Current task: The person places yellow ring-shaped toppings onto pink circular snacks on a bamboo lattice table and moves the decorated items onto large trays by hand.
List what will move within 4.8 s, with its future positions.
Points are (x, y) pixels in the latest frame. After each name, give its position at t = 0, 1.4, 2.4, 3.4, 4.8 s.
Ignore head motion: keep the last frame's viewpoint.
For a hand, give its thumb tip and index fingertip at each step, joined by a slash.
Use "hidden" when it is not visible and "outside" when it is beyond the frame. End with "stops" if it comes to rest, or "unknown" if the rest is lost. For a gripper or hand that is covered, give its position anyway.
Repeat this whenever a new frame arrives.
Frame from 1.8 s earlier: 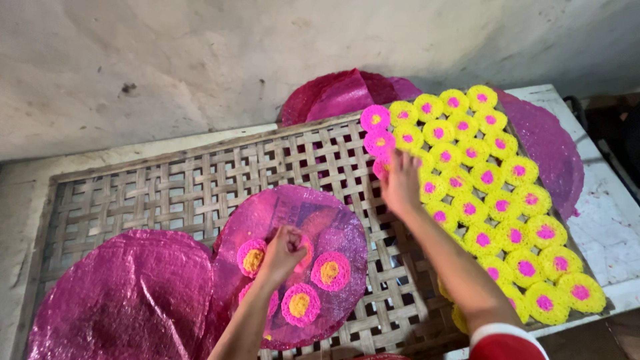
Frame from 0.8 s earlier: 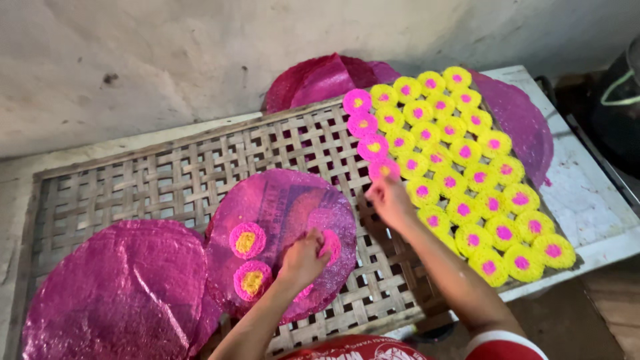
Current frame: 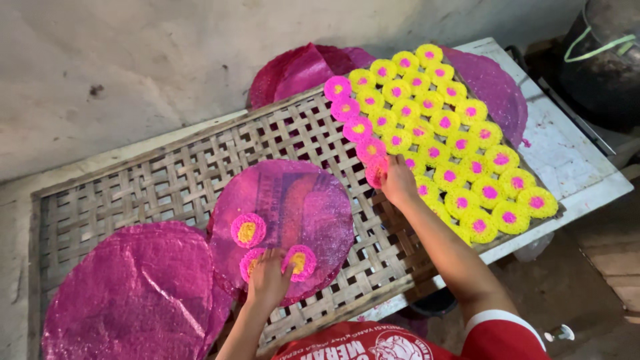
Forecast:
pink cracker with yellow center: (299, 263) (397, 196) stops
pink cracker with yellow center: (254, 265) (331, 267) (409, 222) stops
pink cracker with yellow center: (248, 231) (248, 231) (330, 246) (428, 251) (428, 249)
round pink printed plastic sheet: (282, 228) (282, 228) (282, 228) (263, 226) (149, 320)
left hand: (292, 264)/(285, 251) (324, 276)/(320, 262) (328, 252)/(320, 240) (192, 234)/(187, 229) outside
right hand: (384, 173)/(388, 154) (346, 257)/(333, 255) (355, 244)/(341, 239) (394, 238)/(403, 219) (307, 212)/(307, 201)

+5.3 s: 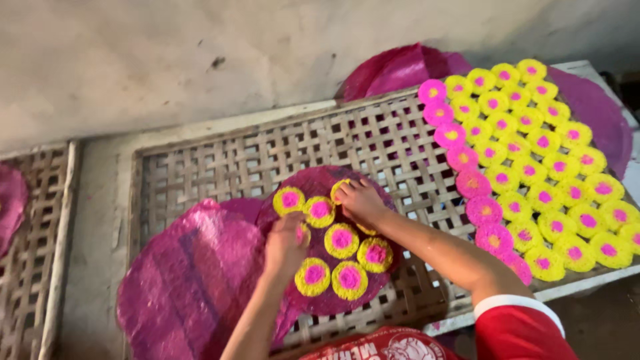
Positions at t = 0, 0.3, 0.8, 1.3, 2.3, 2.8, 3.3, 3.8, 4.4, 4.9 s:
yellow cracker with pink center: (343, 191) (381, 155) (408, 102) (412, 98) stops
yellow cracker with pink center: (319, 211) (319, 211) (319, 211) (335, 212) (415, 120) stops
yellow cracker with pink center: (289, 201) (289, 201) (289, 201) (289, 201) (289, 201) (311, 193) (400, 151) (418, 134) (424, 140) (424, 140)
yellow cracker with pink center: (301, 234) (301, 234) (301, 234) (301, 234) (301, 234) (301, 234) (301, 234) (301, 234) (349, 195) (430, 166)
round dark magenta plastic sheet: (328, 240) (328, 240) (328, 240) (328, 240) (328, 240) (344, 238) (341, 228) stops
left hand: (298, 234)/(295, 218) (316, 217)/(314, 197) (322, 215)/(314, 200) (336, 214)/(328, 204) (291, 209)/(279, 196) (294, 204)/(292, 192) (285, 186)/(278, 176) (294, 226)/(280, 219) (317, 220)/(309, 212) (369, 226)/(362, 209)
right hand: (346, 206)/(343, 197) (392, 146)/(390, 146) (408, 99)/(414, 92) (360, 174)/(359, 173) (421, 119)/(422, 105) (320, 192)/(325, 182) (399, 150)/(405, 143) (414, 137)/(419, 118) (353, 200)/(356, 194) (436, 164)/(440, 152)

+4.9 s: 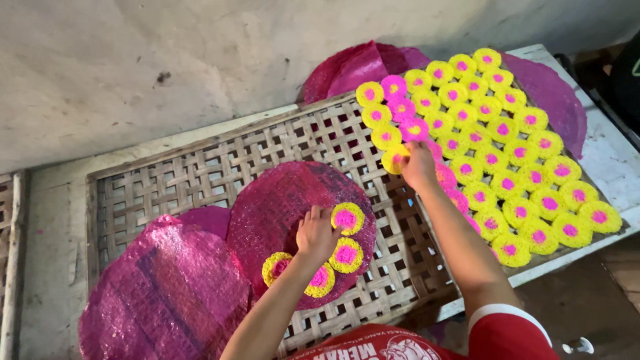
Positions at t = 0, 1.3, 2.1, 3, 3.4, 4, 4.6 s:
yellow cracker with pink center: (347, 218) (316, 235) (403, 213) (425, 203) stops
yellow cracker with pink center: (346, 255) (346, 255) (346, 255) (388, 257) (436, 235) stops
yellow cracker with pink center: (319, 279) (319, 279) (319, 279) (319, 279) (319, 279) (314, 263) (441, 262)
round dark magenta plastic sheet: (300, 232) (300, 232) (300, 232) (300, 232) (300, 232) (333, 230) (296, 226)
left hand: (339, 228)/(330, 211) (311, 242)/(299, 224) (347, 253)/(341, 232) (379, 242)/(371, 233) (295, 256)/(280, 236) (293, 258)/(278, 233) (255, 259)/(232, 243)
right hand: (403, 156)/(406, 143) (403, 188)/(409, 171) (405, 216)/(407, 209) (395, 248)/(389, 242) (437, 234)/(447, 221) (315, 277)/(319, 256) (446, 263)/(452, 253)

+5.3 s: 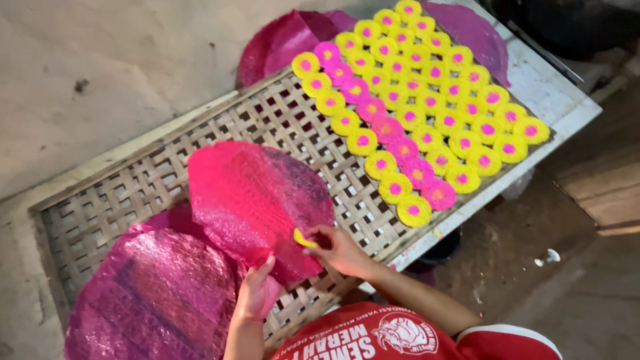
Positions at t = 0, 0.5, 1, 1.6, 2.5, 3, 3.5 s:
yellow cracker with pink center: (304, 239) (310, 122) (286, 87) (278, 79) stops
round dark magenta plastic sheet: (262, 208) (219, 273) (183, 288) (169, 313) outside (152, 356) (180, 340)
round purple-pink plastic sheet: (180, 217) (180, 217) (180, 217) (180, 217) (180, 217) (178, 291) outside
left hand: (268, 258)/(275, 240) (167, 328)/(157, 327) (142, 354)/outside outside outside outside outside
right hand: (307, 251)/(307, 241) (314, 124)/(314, 123) (288, 85)/(290, 75) (247, 191)/(246, 178) (194, 336)/(186, 330) (212, 265)/(215, 231) (229, 254)/(228, 230)

